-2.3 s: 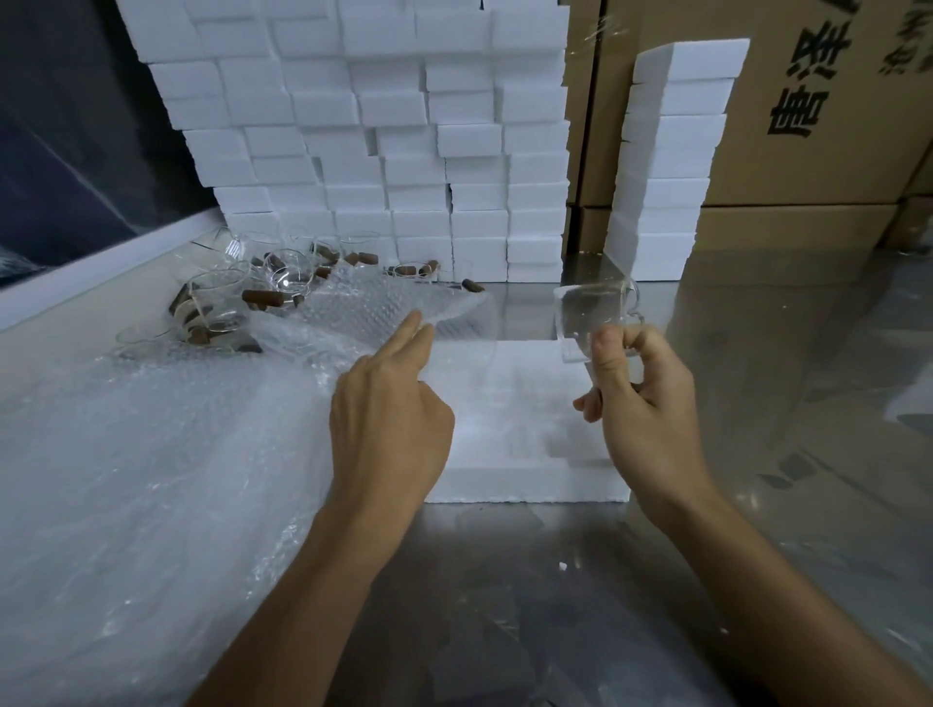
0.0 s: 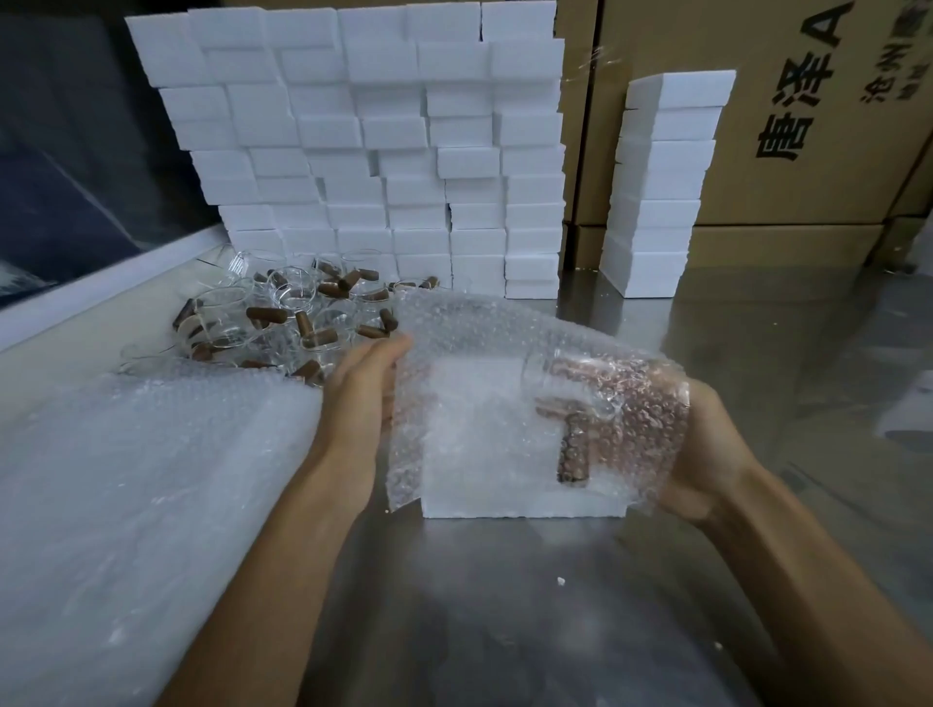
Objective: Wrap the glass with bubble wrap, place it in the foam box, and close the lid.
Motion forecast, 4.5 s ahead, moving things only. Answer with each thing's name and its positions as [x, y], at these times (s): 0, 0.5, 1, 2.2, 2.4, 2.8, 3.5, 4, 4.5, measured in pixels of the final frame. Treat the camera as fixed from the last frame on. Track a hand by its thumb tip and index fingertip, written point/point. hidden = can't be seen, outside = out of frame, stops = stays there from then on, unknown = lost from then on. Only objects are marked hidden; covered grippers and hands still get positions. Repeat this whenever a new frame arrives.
glass cup with wooden handle: [571, 391] [511, 402] [469, 396] [502, 417] [500, 418] [498, 414] [503, 417] [506, 421] [478, 416]
bubble wrap sheet: [525, 401] [560, 438] [522, 406] [573, 339] [574, 340] [562, 372] [543, 378] [544, 375] [482, 373]
left hand: [413, 334]/[418, 339] [523, 414]/[489, 358] [491, 351]/[456, 349] [531, 379]/[514, 354] [518, 355]/[519, 341] [473, 351]/[499, 346] [437, 339]/[474, 353] [468, 330]/[456, 320] [428, 327]/[418, 309]

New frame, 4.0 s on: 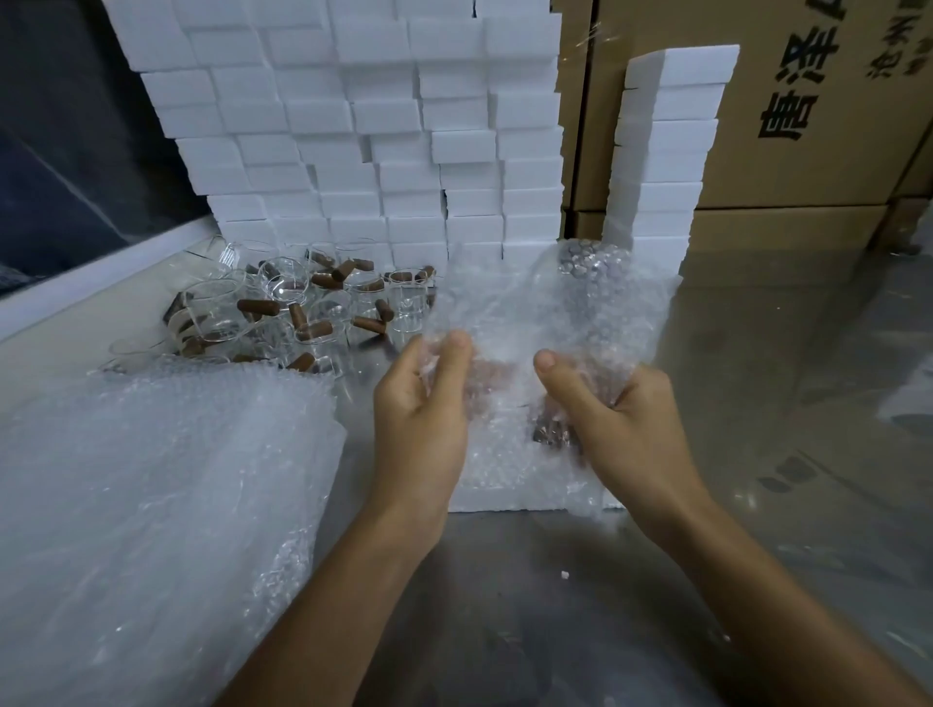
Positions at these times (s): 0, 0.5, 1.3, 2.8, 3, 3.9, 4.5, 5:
glass cup with wooden handle: [507, 413] [478, 408] [500, 408] [557, 428] [557, 393] [529, 421] [508, 443] [508, 452]
bubble wrap sheet: [547, 364] [482, 363] [497, 386] [567, 424] [560, 393] [529, 413] [495, 428] [496, 437]
left hand: [467, 318]/[453, 309] [425, 316]/[414, 298] [459, 342]/[470, 317] [605, 441]/[574, 459] [566, 379]/[542, 324] [574, 426]/[511, 393] [556, 446]/[492, 373] [559, 461]/[497, 385]
right hand: [543, 352]/[553, 397] [553, 371]/[560, 302] [573, 353]/[603, 421] [632, 332]/[635, 399] [628, 326]/[622, 392] [544, 380]/[525, 376] [513, 386]/[458, 425] unknown

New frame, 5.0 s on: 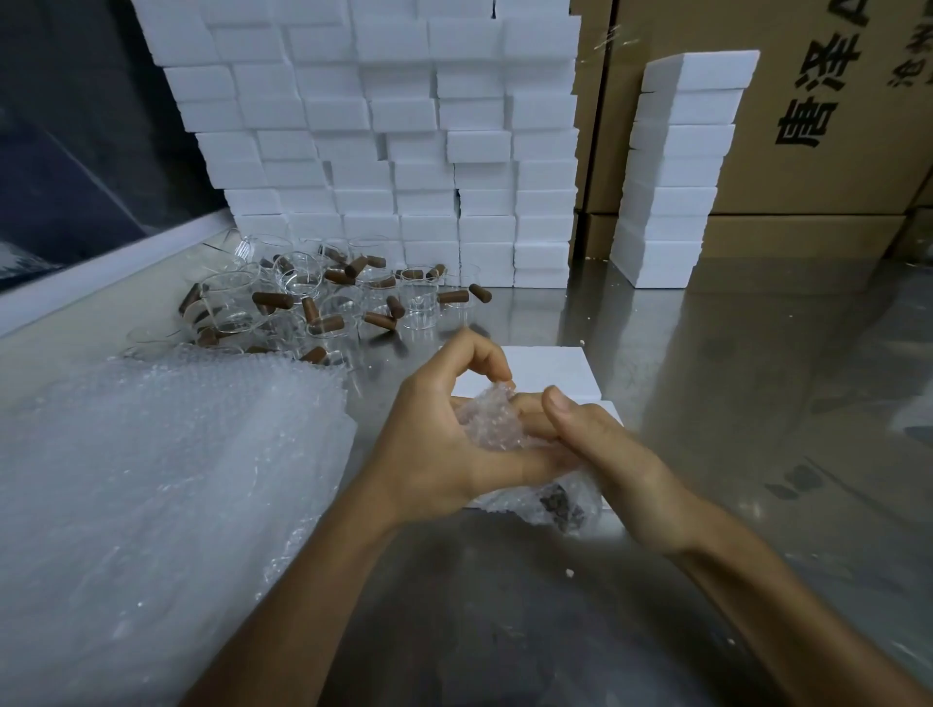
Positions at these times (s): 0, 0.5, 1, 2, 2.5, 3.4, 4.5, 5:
glass cup with wooden handle: [518, 449] [503, 429] [526, 434] [523, 368] [512, 369] [498, 418] stops
bubble wrap sheet: [506, 434] [492, 411] [526, 430] [534, 365] [519, 368] [504, 417] stops
left hand: [568, 460]/[508, 383] [561, 417]/[531, 379] [528, 359]/[527, 380] [521, 417]/[492, 334] [517, 422]/[489, 321] [518, 436]/[481, 382] [498, 431]/[482, 378] [500, 433]/[480, 382]

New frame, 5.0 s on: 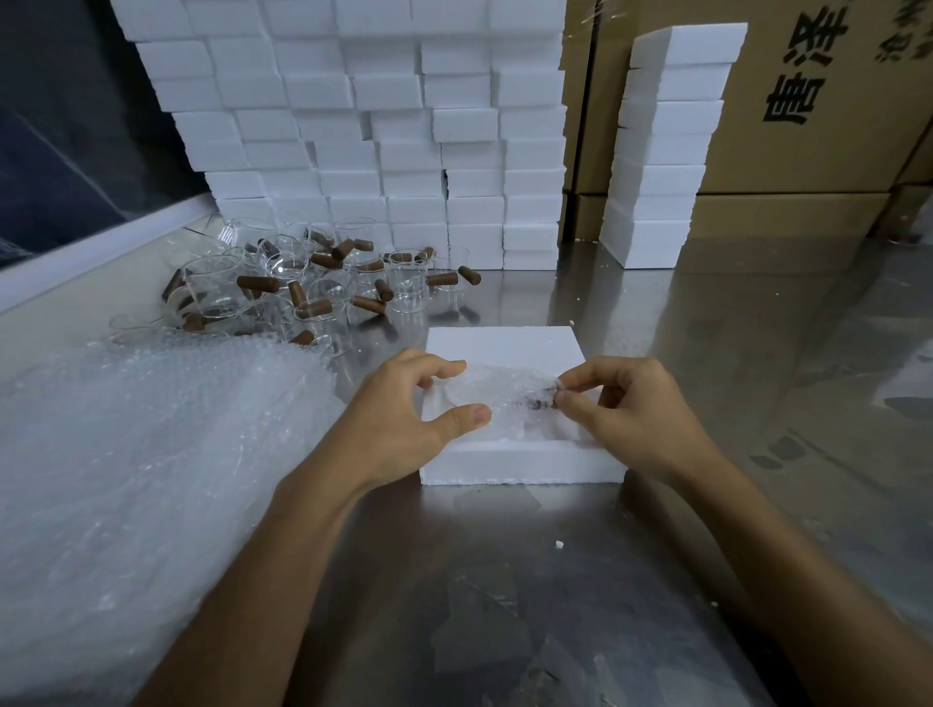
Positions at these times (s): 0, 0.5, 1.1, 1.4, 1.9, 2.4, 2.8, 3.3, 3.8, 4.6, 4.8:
white foam box base: [522, 443] [522, 443] [522, 443] [522, 443] [522, 443] [522, 443] [522, 443] [522, 443] [522, 443] [525, 474] [526, 463]
white foam box lid: [503, 347] [503, 347] [513, 319] [528, 332] [531, 379] [527, 394] [521, 389] [525, 392] [523, 395] [523, 396] [530, 383]
left hand: [490, 409]/[470, 360] [497, 394]/[475, 356] [419, 322]/[457, 307] [400, 318]/[423, 318] [434, 342]/[439, 355] [456, 372]/[441, 355] [444, 370]/[429, 369] [440, 361]/[436, 365] [433, 368]/[428, 372] [440, 367]/[435, 406] [452, 353]/[442, 384]
right hand: [558, 390]/[557, 390] [573, 369]/[572, 372] [615, 323]/[603, 301] [649, 305]/[614, 305] [610, 344]/[603, 358] [614, 372]/[611, 379] [599, 364]/[597, 372] [606, 371]/[592, 361] [603, 372]/[590, 364] [600, 373]/[584, 362] [608, 374]/[595, 361]

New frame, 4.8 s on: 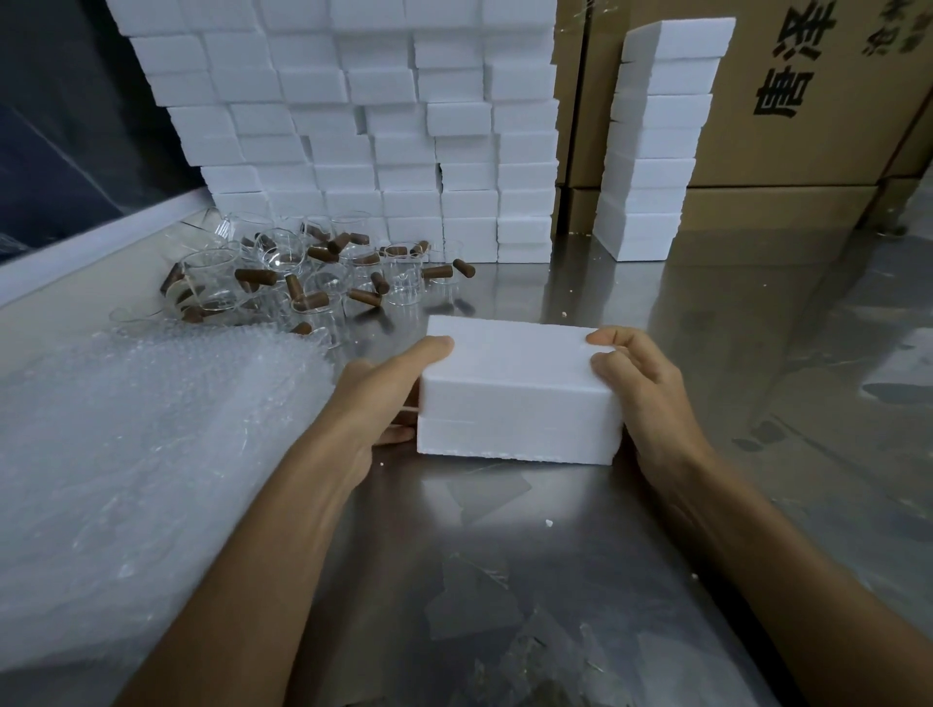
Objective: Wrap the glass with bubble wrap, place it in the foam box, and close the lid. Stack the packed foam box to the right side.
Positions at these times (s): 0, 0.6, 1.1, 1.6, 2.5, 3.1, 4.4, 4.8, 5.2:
white foam box base: [515, 440] [521, 414] [546, 369] [577, 322] [596, 296] [669, 61] hidden outside outside
white foam box lid: [519, 367] [532, 349] [556, 305] [587, 260] [600, 247] [675, 16] hidden outside outside
left hand: [446, 341]/[437, 371] [449, 315]/[430, 329] [556, 312]/[537, 323] [579, 257]/[551, 282] [601, 228]/[580, 267] [565, 316]/[561, 322] unknown
right hand: [596, 361]/[584, 349] [607, 356]/[577, 354] [607, 323]/[593, 332] [616, 300]/[689, 259] [592, 321]/[638, 238] [680, 129]/[731, 13] unknown

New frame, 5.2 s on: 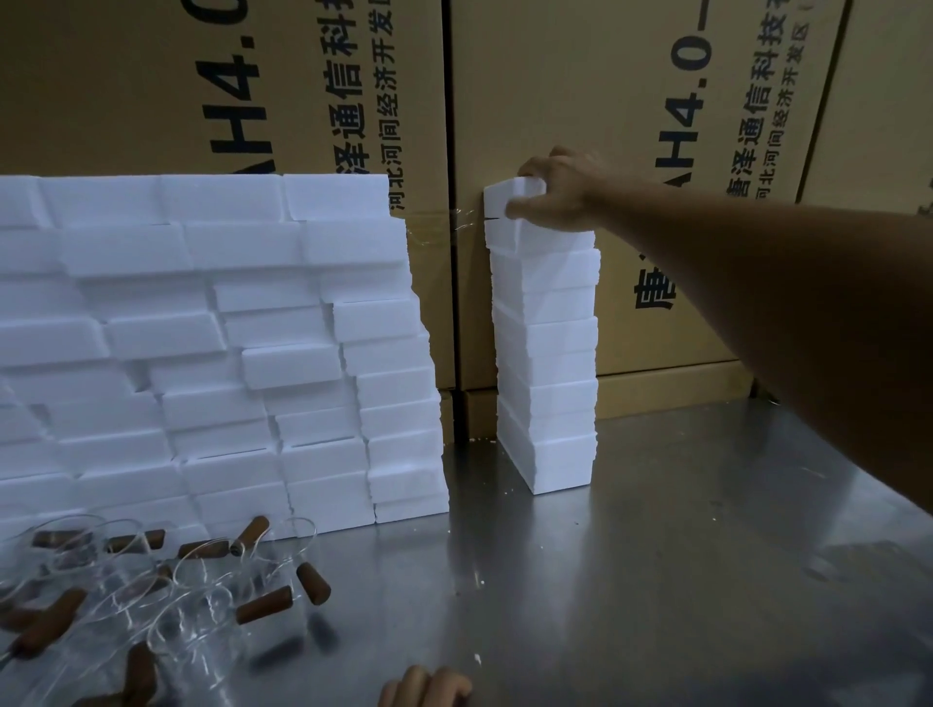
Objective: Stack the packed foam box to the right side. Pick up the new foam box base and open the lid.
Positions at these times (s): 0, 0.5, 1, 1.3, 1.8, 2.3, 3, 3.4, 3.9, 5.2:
white foam box base: [354, 242] [354, 242] [354, 242] [354, 242] hidden hidden [366, 614] outside outside outside
white foam box lid: [337, 197] [337, 197] [337, 197] [337, 197] hidden hidden [326, 502] outside outside outside

